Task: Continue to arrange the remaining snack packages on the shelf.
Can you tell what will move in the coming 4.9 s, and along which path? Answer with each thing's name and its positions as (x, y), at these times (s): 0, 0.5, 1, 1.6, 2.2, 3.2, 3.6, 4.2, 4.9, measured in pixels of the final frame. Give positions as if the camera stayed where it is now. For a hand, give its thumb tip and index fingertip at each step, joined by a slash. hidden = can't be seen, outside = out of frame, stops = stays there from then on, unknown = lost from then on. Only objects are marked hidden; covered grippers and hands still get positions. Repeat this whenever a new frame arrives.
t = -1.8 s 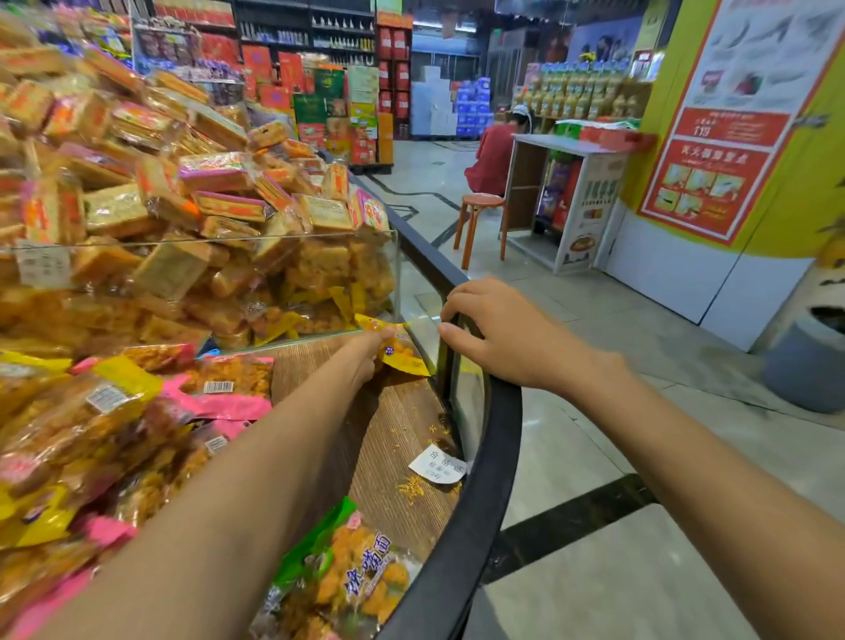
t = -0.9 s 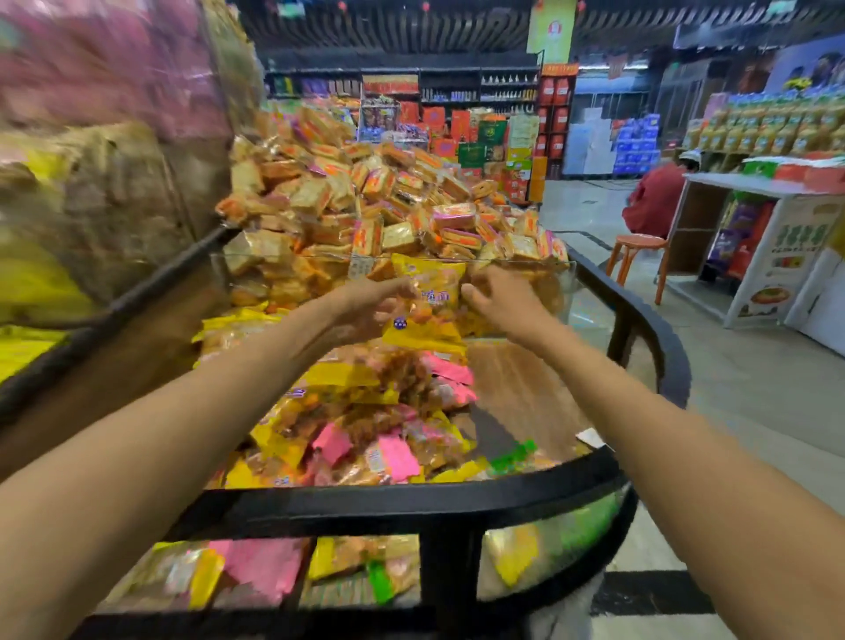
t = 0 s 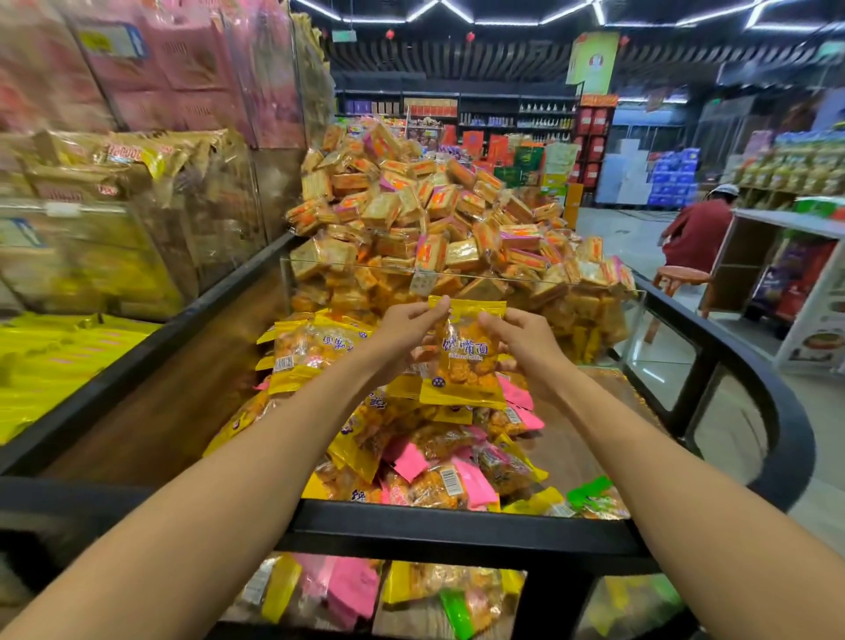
yellow snack packet: (465, 352) (465, 365) (464, 366) (467, 317) (475, 318) (472, 348) (468, 352) (437, 324) (466, 306)
left hand: (453, 299)/(458, 319) (451, 298)/(458, 317) (450, 307)/(453, 323) (452, 356)/(438, 323) (453, 330)/(437, 304) (467, 291)/(466, 326) (453, 287)/(445, 311) (408, 259)/(401, 294) (441, 358)/(434, 317)
right hand: (477, 313)/(474, 323) (482, 307)/(477, 330) (482, 303)/(473, 321) (464, 369)/(454, 346) (465, 354)/(474, 325) (489, 297)/(494, 331) (487, 297)/(480, 317) (439, 366)/(437, 341) (462, 349)/(463, 321)

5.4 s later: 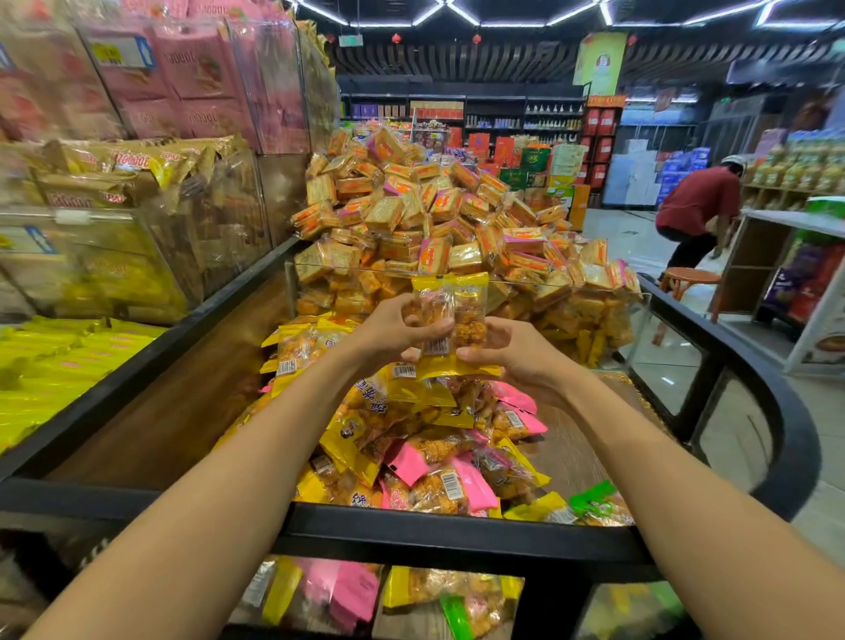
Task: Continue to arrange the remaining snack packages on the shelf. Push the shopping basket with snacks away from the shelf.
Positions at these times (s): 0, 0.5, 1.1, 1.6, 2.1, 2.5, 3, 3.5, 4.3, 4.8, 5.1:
yellow snack packet: (452, 325) (398, 317) hidden hidden hidden hidden hidden hidden hidden hidden hidden
left hand: (453, 323)/(440, 315) (389, 307)/(371, 289) (397, 347)/(393, 327) (404, 339)/(389, 332) (79, 241)/(68, 285) unknown
right hand: (447, 356)/(461, 325) (476, 356)/(472, 351) (534, 354)/(528, 355) (500, 338)/(496, 340) (303, 224)/(314, 273) outside unknown

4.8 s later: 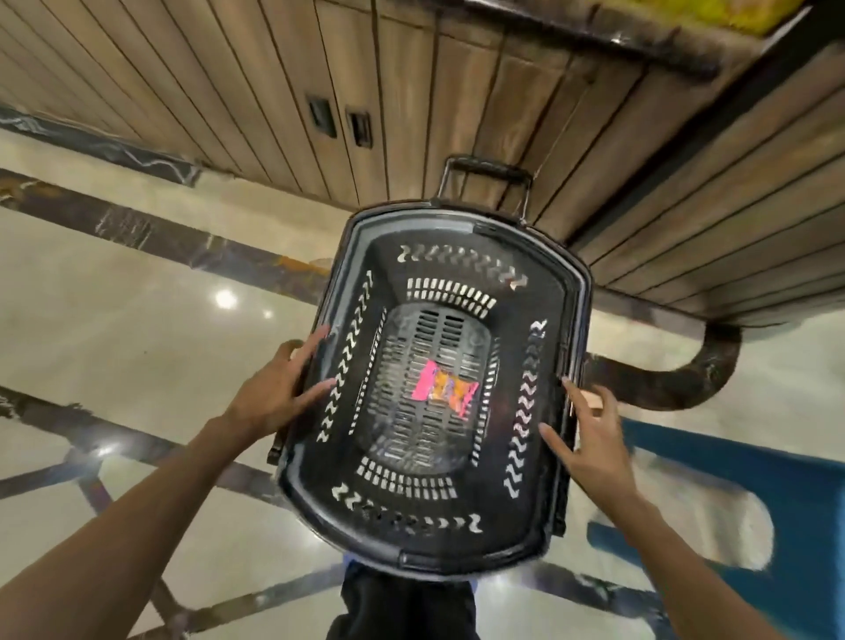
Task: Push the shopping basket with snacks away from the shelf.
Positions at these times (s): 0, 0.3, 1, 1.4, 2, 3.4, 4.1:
black plastic shopping basket: (433, 385) (435, 386) (437, 419) (519, 551) hidden hidden hidden
left hand: (340, 380)/(327, 321) (342, 389)/(327, 324) (296, 423)/(269, 308) unknown
right hand: (541, 424)/(566, 377) (522, 441)/(559, 383) (581, 487)/(631, 392) outside unknown

